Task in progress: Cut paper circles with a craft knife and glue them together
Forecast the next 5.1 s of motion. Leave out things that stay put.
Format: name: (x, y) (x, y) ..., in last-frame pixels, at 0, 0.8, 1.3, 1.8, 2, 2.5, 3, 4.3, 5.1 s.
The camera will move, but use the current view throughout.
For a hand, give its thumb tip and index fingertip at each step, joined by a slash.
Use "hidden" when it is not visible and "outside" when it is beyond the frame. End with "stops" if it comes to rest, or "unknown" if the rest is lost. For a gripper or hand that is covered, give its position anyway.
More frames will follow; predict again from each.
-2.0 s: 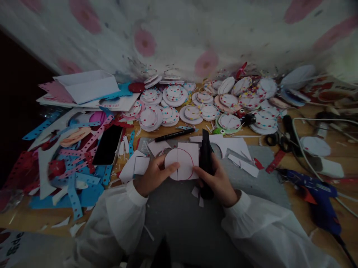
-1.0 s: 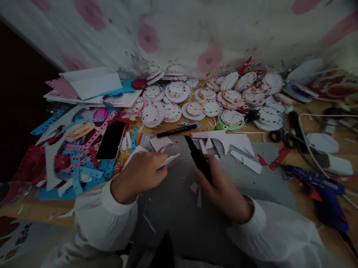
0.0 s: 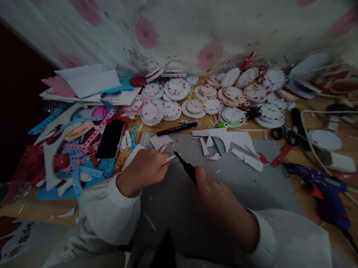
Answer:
white paper circle with red outline: (168, 160) (171, 161) (169, 159) (141, 145) (162, 153) (181, 162) (180, 166) (165, 158) (167, 161)
black craft knife: (191, 173) (190, 173) (186, 171) (190, 172) (205, 166) (214, 157) (211, 161) (198, 171) (193, 176)
left hand: (170, 162)/(161, 167) (169, 164)/(162, 168) (170, 162)/(161, 166) (150, 141)/(147, 145) (165, 146)/(164, 148) (191, 169)/(180, 142) (186, 179)/(179, 144) (171, 160)/(169, 160) (170, 162)/(168, 163)
right hand: (201, 185)/(193, 179) (201, 185)/(192, 173) (197, 180)/(188, 172) (194, 180)/(191, 176) (193, 166)/(197, 164) (197, 159)/(206, 155) (197, 164)/(202, 157) (195, 171)/(193, 162) (194, 186)/(187, 175)

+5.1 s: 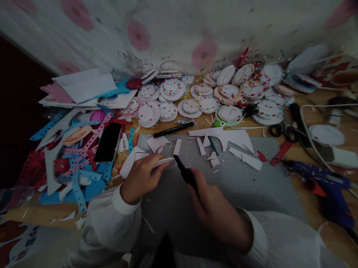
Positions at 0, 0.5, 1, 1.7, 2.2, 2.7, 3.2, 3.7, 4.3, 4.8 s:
white paper circle with red outline: (163, 162) (163, 162) (164, 162) (164, 161) (165, 162) (165, 162) (164, 162) (150, 159) (172, 165) (179, 163)
black craft knife: (189, 177) (188, 177) (187, 176) (186, 175) (185, 175) (184, 177) (183, 178) (193, 178) (203, 165) (205, 163)
left hand: (166, 164)/(165, 165) (167, 164)/(166, 165) (166, 164)/(166, 165) (166, 165)/(165, 166) (167, 165)/(164, 167) (168, 165)/(164, 168) (167, 165)/(164, 167) (154, 151)/(152, 146) (175, 162)/(174, 167) (170, 157)/(167, 174)
right hand: (191, 187)/(184, 176) (189, 187)/(183, 179) (188, 186)/(183, 177) (192, 187)/(186, 181) (191, 185)/(186, 178) (191, 188)/(185, 176) (195, 190)/(185, 173) (189, 184)/(191, 183) (188, 162)/(195, 157) (189, 163)/(199, 154)

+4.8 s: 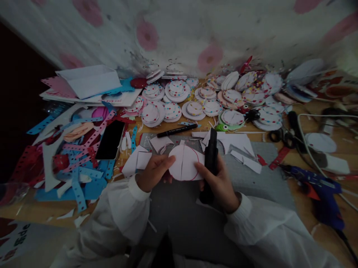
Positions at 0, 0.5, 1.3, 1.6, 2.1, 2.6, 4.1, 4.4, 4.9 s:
white paper circle with red outline: (185, 163) (186, 164) (164, 155) (166, 155) (167, 157) (169, 157) stops
black craft knife: (210, 164) (212, 165) (199, 167) (195, 170) (193, 170) (193, 170) (194, 168) (193, 167) (192, 165)
left hand: (176, 157)/(172, 174) (183, 162)/(176, 174) (171, 156)/(172, 152) (172, 157)/(172, 153) (173, 159)/(175, 155) (174, 159)/(175, 156) stops
right hand: (195, 163)/(203, 155) (195, 164)/(205, 159) (192, 170)/(193, 164) (193, 175)/(190, 166) (193, 178)/(190, 171) (202, 181)/(194, 170) (204, 182)/(197, 171) (202, 178)/(195, 170) (200, 177)/(194, 166)

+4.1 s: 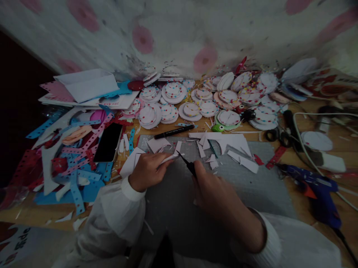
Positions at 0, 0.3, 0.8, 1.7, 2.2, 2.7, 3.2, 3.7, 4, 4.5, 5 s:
white paper circle with red outline: (168, 159) (169, 159) (168, 159) (129, 162) (168, 160) (178, 176) (172, 164) (170, 174) (170, 177) (163, 189) (150, 180)
black craft knife: (192, 169) (192, 168) (190, 166) (213, 156) (192, 160) (196, 162) stops
left hand: (172, 160)/(174, 157) (173, 161)/(174, 158) (173, 160)/(173, 156) (136, 156)/(136, 155) (172, 153)/(172, 153) (184, 173)/(184, 169) (177, 156)/(176, 154) (181, 173)/(177, 163) (181, 178)/(178, 170) (171, 186)/(168, 180) (150, 170)/(153, 164)
right hand: (201, 183)/(194, 172) (199, 179)/(193, 171) (197, 178)/(192, 167) (208, 165)/(208, 162) (191, 162)/(193, 171) (194, 168)/(196, 182) (193, 172)/(195, 185) (189, 183)/(190, 190) (190, 184)/(188, 193) (187, 196)/(183, 208) (172, 203)/(166, 187)

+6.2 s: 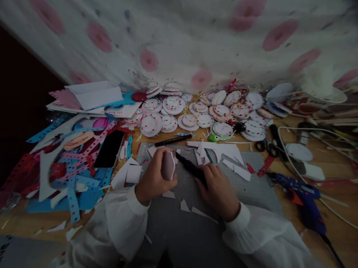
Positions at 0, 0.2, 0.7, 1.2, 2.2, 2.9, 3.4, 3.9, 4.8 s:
white paper circle with red outline: (168, 165) (167, 165) (171, 172) (173, 173) (173, 173) (171, 175) (168, 183) (173, 178) (171, 180)
black craft knife: (196, 172) (205, 163) (194, 188) (192, 186) (192, 186) (191, 189) (205, 171) (190, 191) (195, 183)
left hand: (176, 174)/(173, 152) (174, 173)/(170, 147) (175, 186)/(177, 166) (174, 189)/(179, 168) (171, 191)/(178, 169) (172, 189)/(179, 166) (172, 194)/(176, 173) (173, 192)/(181, 167) (169, 202)/(176, 180)
right hand: (198, 177)/(199, 171) (203, 168)/(203, 161) (187, 195)/(193, 186) (187, 193)/(192, 184) (186, 192)/(192, 185) (186, 197)/(191, 186) (198, 175)/(202, 171) (186, 200)/(192, 188) (191, 193)/(197, 184)

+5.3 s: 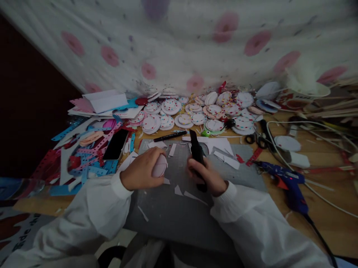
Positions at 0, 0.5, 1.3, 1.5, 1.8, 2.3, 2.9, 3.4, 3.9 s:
white paper circle with red outline: (159, 166) (174, 170) (176, 170) (179, 157) (171, 155) (170, 160) (171, 160) (162, 162) (168, 157)
black craft knife: (197, 160) (200, 164) (196, 164) (198, 164) (196, 165) (186, 170) (188, 168) (199, 155) (195, 159)
left hand: (160, 174)/(166, 157) (179, 182)/(182, 162) (178, 181)/(184, 151) (185, 175)/(177, 140) (182, 167)/(175, 141) (170, 173)/(175, 154) (168, 174)/(175, 157) (163, 166)/(176, 156) (173, 157)/(176, 152)
right hand: (189, 158)/(188, 166) (185, 167)/(186, 171) (182, 162)/(184, 163) (183, 163)/(189, 164) (187, 158)/(185, 163) (181, 176)/(184, 170) (182, 172)/(189, 169) (193, 158)/(200, 158) (189, 161)/(194, 162)

